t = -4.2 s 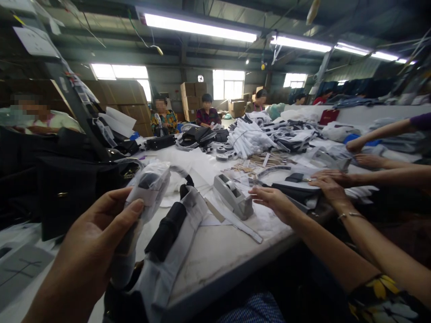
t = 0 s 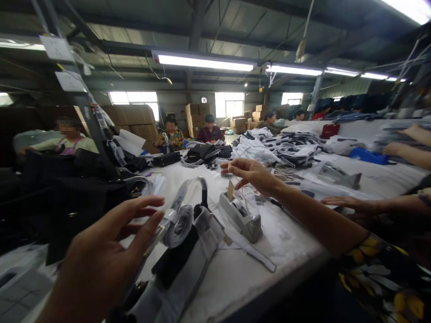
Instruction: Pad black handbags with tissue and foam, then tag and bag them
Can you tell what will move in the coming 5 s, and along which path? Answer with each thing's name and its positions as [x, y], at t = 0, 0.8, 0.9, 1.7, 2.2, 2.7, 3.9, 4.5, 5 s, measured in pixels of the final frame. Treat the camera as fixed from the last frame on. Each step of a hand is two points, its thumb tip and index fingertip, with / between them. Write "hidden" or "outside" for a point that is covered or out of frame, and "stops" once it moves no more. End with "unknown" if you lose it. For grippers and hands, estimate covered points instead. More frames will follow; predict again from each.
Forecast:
black handbag with tissue padding and coiled strap: [181, 260] [181, 260] [181, 260] [181, 260] [181, 260] [181, 260] [181, 260] [181, 260] [146, 311]
brown hang tag with string: [230, 190] [205, 272] [202, 283] [216, 311] [219, 282] [235, 272] outside [221, 312] [155, 292]
left hand: [174, 221]/[165, 199] [189, 239]/[196, 243] [201, 248]/[201, 254] [213, 242]/[220, 244] [195, 258]/[199, 256] [229, 258]/[224, 260] [216, 227]/[217, 225] [117, 245]/[125, 230] [145, 279]/[151, 273]
right hand: [227, 168]/[228, 172] [216, 255]/[196, 227] [216, 250]/[199, 230] [212, 304]/[202, 279] [225, 258]/[220, 258] [225, 246]/[218, 239] [236, 307]/[222, 241] [177, 268]/[175, 273] [147, 263]/[146, 269]

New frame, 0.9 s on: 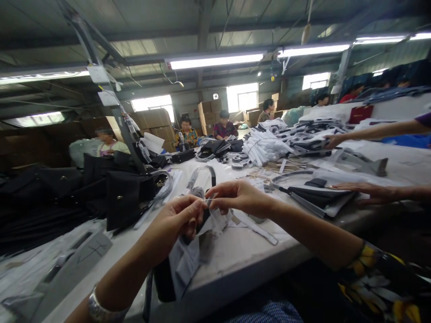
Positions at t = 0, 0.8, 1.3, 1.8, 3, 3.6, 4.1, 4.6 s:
black handbag with tissue padding and coiled strap: [183, 251] [183, 251] [183, 251] [183, 251] [183, 251] [183, 251] [179, 248] [172, 247]
brown hang tag with string: [206, 224] [217, 245] [219, 229] [229, 222] [217, 261] [222, 250] [179, 240] [189, 257]
left hand: [204, 202]/[206, 210] [212, 200]/[219, 205] [202, 210]/[207, 217] [225, 213]/[223, 217] [213, 189]/[217, 192] [155, 204]/[158, 199] [172, 231]/[176, 230] [137, 223]/[137, 226]
right hand: [215, 205]/[205, 197] [216, 246]/[210, 234] [224, 216]/[221, 216] [222, 205]/[218, 202] [231, 245]/[223, 207] [192, 222]/[191, 229] [173, 223]/[172, 228] [172, 238]/[170, 225]

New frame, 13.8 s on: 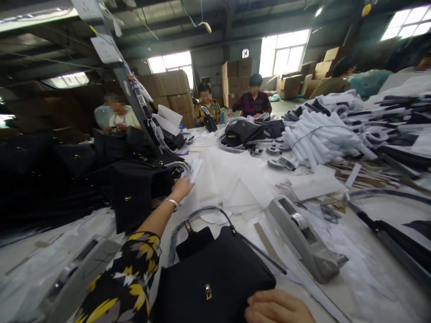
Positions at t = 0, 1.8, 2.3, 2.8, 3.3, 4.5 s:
black handbag with open flap and gold clasp: hidden [234, 247] [234, 247] [221, 261] [211, 272] [223, 298]
black handbag with wrapped handle: [138, 195] [193, 185] [192, 128] [184, 153] stops
left hand: [195, 183]/[191, 179] [157, 94]/[152, 97] [206, 107]/[203, 107] [164, 248]/[171, 228] outside/[160, 286] outside

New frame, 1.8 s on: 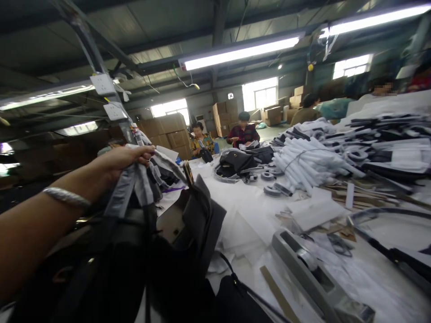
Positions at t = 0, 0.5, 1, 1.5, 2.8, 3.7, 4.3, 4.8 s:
black handbag with open flap and gold clasp: [236, 307] [236, 307] outside outside outside outside outside outside
black handbag with wrapped handle: [189, 224] [186, 164] [180, 187] stops
white tissue sheet: hidden hidden hidden hidden hidden hidden [223, 214] [214, 217]
left hand: [152, 146]/[148, 148] [197, 146]/[195, 146] [153, 319]/[164, 285] outside outside unknown

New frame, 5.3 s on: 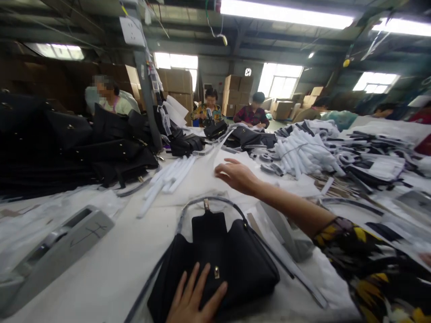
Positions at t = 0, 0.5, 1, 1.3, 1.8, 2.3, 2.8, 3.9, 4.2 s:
white tissue sheet: [219, 184] [213, 260] [211, 255] [209, 267] [215, 259] [214, 258] [214, 259] [215, 265] [214, 267]
left hand: [204, 299]/[226, 283] [211, 313]/[217, 291] [211, 315]/[217, 296] outside [211, 283]/[213, 258] [212, 283]/[215, 262] [212, 285]/[215, 263] [211, 295]/[217, 269] [207, 298]/[214, 265]
right hand: [218, 176]/[216, 175] [247, 312]/[238, 311] [235, 317]/[213, 299] outside/[214, 307] [231, 277]/[219, 269] [226, 278]/[219, 277] [228, 286]/[220, 284] [237, 286]/[220, 279] [237, 294]/[220, 276]

